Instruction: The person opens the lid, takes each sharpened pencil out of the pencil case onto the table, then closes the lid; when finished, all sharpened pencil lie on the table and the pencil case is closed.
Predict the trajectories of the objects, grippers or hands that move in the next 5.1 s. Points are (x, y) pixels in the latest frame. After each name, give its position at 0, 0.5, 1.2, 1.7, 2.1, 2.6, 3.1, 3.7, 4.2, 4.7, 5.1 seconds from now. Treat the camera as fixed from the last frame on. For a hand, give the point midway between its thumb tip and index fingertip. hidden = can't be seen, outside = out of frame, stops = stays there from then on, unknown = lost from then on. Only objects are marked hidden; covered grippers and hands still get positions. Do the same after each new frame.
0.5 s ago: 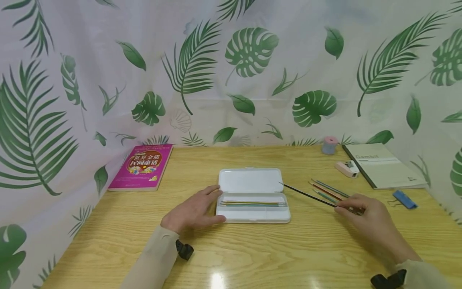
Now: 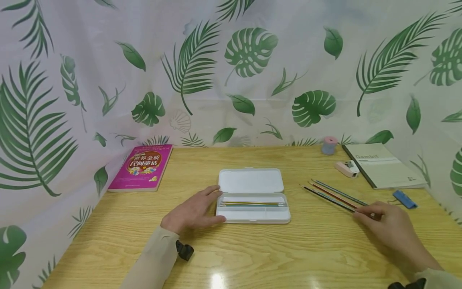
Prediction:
right hand: (349, 207) (351, 213) (345, 208) (324, 199) (309, 195) (291, 193) (276, 193) (275, 196) (278, 200) stops

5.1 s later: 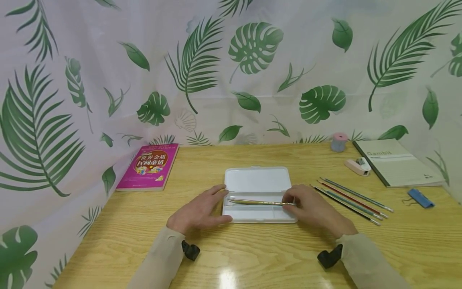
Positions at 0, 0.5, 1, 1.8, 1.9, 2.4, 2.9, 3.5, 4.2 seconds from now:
yellow pencil: (258, 203) (259, 202) (259, 203) (273, 193) (278, 190) (315, 188) (337, 201) stops
right hand: (286, 201) (286, 201) (286, 200) (301, 195) (306, 193) (340, 196) (358, 207) (357, 214) (356, 213)

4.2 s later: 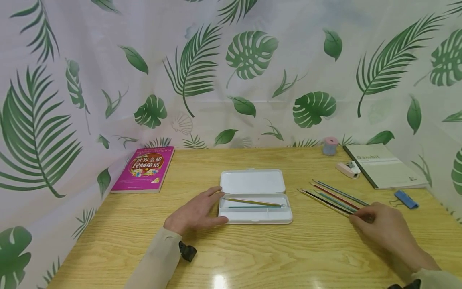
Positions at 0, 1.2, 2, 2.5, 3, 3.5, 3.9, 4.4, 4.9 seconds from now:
light blue pencil: (253, 207) (253, 207) (253, 207) (253, 207) (253, 206) (254, 205) (255, 204) (259, 201) (276, 196)
right hand: (347, 213) (295, 193) (279, 201) (279, 202) (280, 203) (281, 202) (281, 201) (284, 200) (302, 198)

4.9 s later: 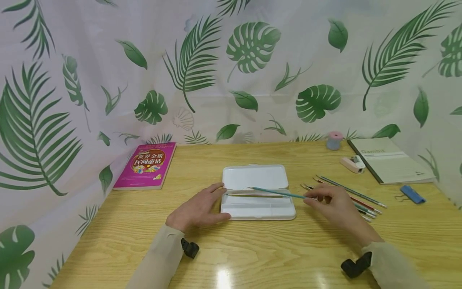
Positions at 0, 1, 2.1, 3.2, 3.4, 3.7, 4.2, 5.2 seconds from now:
light blue pencil: (279, 193) (331, 200) (332, 204) (343, 206) stops
right hand: (305, 194) (352, 205) (350, 212) (322, 195) (313, 194) (301, 192) (284, 188) (280, 194)

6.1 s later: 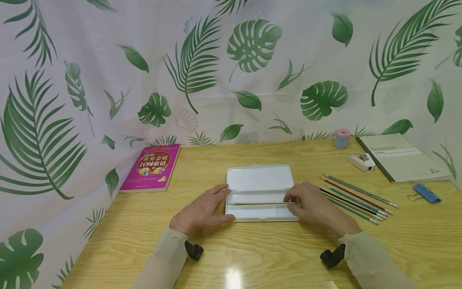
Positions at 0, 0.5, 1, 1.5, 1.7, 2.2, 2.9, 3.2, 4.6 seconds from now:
yellow pencil: (261, 204) (263, 201) (261, 198) (264, 200) (265, 199) (289, 196) (332, 199) (336, 203) (334, 205)
right hand: (289, 200) (289, 199) (288, 197) (292, 197) (294, 197) (317, 197) (355, 203) (360, 209) (356, 212)

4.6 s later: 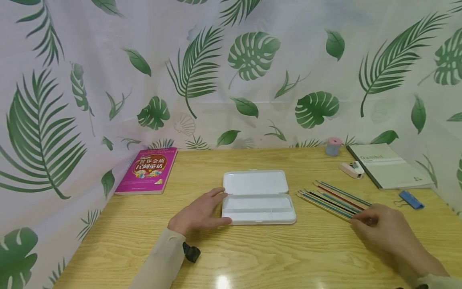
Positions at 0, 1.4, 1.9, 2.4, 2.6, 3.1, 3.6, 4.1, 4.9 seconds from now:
yellow pencil: (327, 208) (336, 211) stops
dark navy pencil: hidden hidden hidden hidden hidden hidden (257, 207) (261, 202) (268, 201)
right hand: (347, 215) (284, 194) (281, 199) (281, 202) (282, 204) (284, 206) (284, 205) (284, 202) (292, 201)

